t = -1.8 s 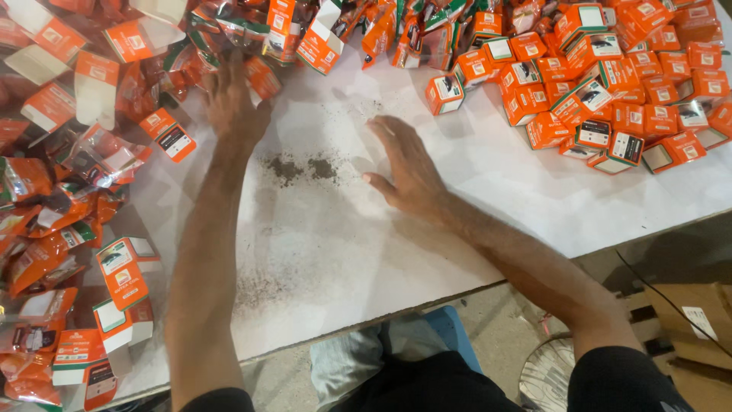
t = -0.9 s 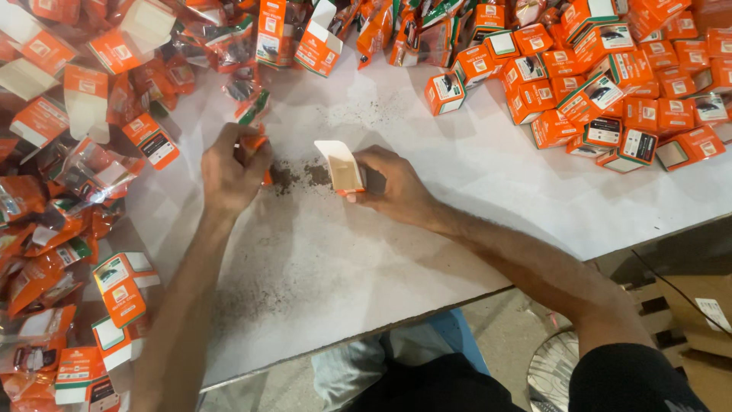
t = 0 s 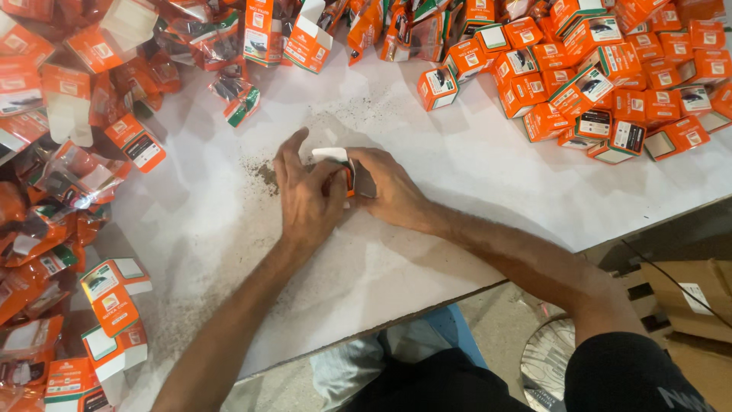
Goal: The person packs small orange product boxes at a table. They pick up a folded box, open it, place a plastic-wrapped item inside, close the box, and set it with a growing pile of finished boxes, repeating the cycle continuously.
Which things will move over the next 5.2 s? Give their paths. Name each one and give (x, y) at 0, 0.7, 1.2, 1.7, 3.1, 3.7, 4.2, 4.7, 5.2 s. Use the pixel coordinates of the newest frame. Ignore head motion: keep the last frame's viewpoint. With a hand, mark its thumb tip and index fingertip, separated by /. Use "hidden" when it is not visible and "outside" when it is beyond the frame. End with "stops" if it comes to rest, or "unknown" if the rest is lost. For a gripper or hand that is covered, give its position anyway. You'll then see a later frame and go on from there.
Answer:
small orange product box: (342, 179) (336, 183) (340, 181) (382, 125) (412, 93) stops
small orange product box: hidden (195, 192) (195, 192) (195, 192) (340, 189) (339, 180) (334, 174) (333, 177) (332, 181)
plastic-wrapped item in orange and green packet: (236, 97) (236, 97) (236, 97) (236, 97) (332, 172) (336, 171) (332, 171) (336, 173) (332, 181)
left hand: (338, 178)/(338, 166) (322, 175)/(320, 177) (338, 193)/(335, 180) (264, 218)/(270, 171) (332, 196)/(333, 165) (336, 173)/(333, 161) (340, 171)/(331, 163) (324, 168)/(325, 159) (318, 168)/(323, 169)
right hand: (346, 203)/(344, 152) (354, 202)/(338, 177) (351, 199)/(355, 165) (379, 161)/(377, 136) (343, 202)/(339, 161) (345, 202)/(342, 154) (347, 202)/(344, 152) (348, 198)/(346, 153) (350, 194)/(335, 163)

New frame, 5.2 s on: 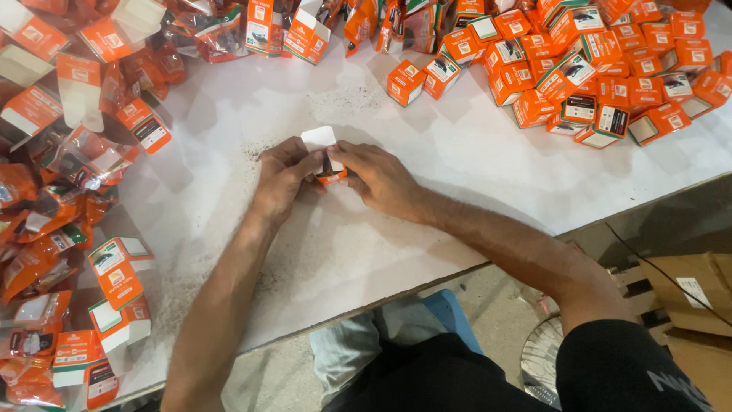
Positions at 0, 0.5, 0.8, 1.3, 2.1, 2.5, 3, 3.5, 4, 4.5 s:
small orange product box: (328, 166) (335, 161) (336, 160) (386, 105) (496, 111) stops
small orange product box: (305, 37) (305, 37) (305, 37) (305, 37) (366, 135) (348, 159) (350, 160) (349, 169) (345, 167) (342, 168)
left hand: (316, 155)/(320, 157) (332, 177)/(328, 155) (331, 179)/(330, 167) (311, 174)/(308, 143) (352, 153)/(347, 112) (35, 152)/outside (199, 76)/(140, 55) outside outside outside
right hand: (346, 181)/(332, 150) (343, 179)/(345, 148) (343, 180)/(342, 145) (372, 127)/(373, 88) (360, 155)/(369, 105) (352, 180)/(350, 139) (358, 180)/(351, 142) (363, 200)/(348, 161) (359, 195)/(344, 155) (349, 195)/(339, 157)

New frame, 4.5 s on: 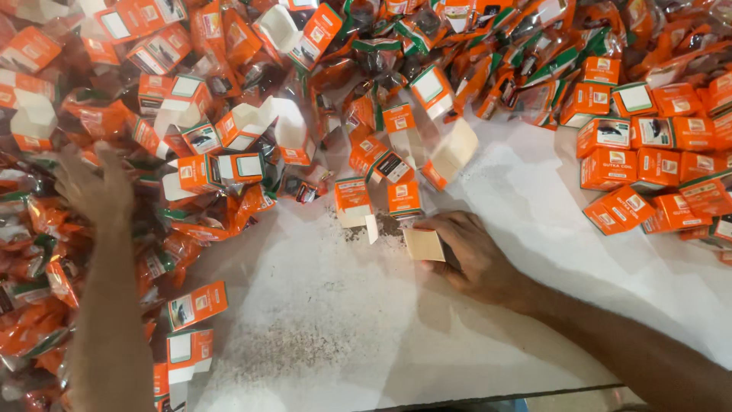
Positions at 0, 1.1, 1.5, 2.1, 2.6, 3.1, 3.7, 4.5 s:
small orange product box: (424, 246) (394, 211) (441, 278) (427, 266) (422, 274) (417, 277) (410, 275) (423, 281)
plastic-wrapped item in orange and green packet: (304, 183) (347, 206) (361, 281) (428, 283) (424, 278) (413, 259) (400, 260) hidden
left hand: (110, 127)/(75, 118) (335, 239)/(344, 207) (364, 292)/(366, 290) (432, 316)/(438, 298) (425, 286)/(424, 271) (417, 261)/(415, 250) (389, 264)/(399, 259) (413, 287)/(411, 279)
right hand: (425, 267)/(420, 227) (389, 241)/(392, 188) (440, 299)/(446, 253) (439, 299)/(436, 256) (430, 301)/(431, 255) (421, 298)/(428, 249) (424, 297)/(416, 267) (423, 290)/(430, 261)

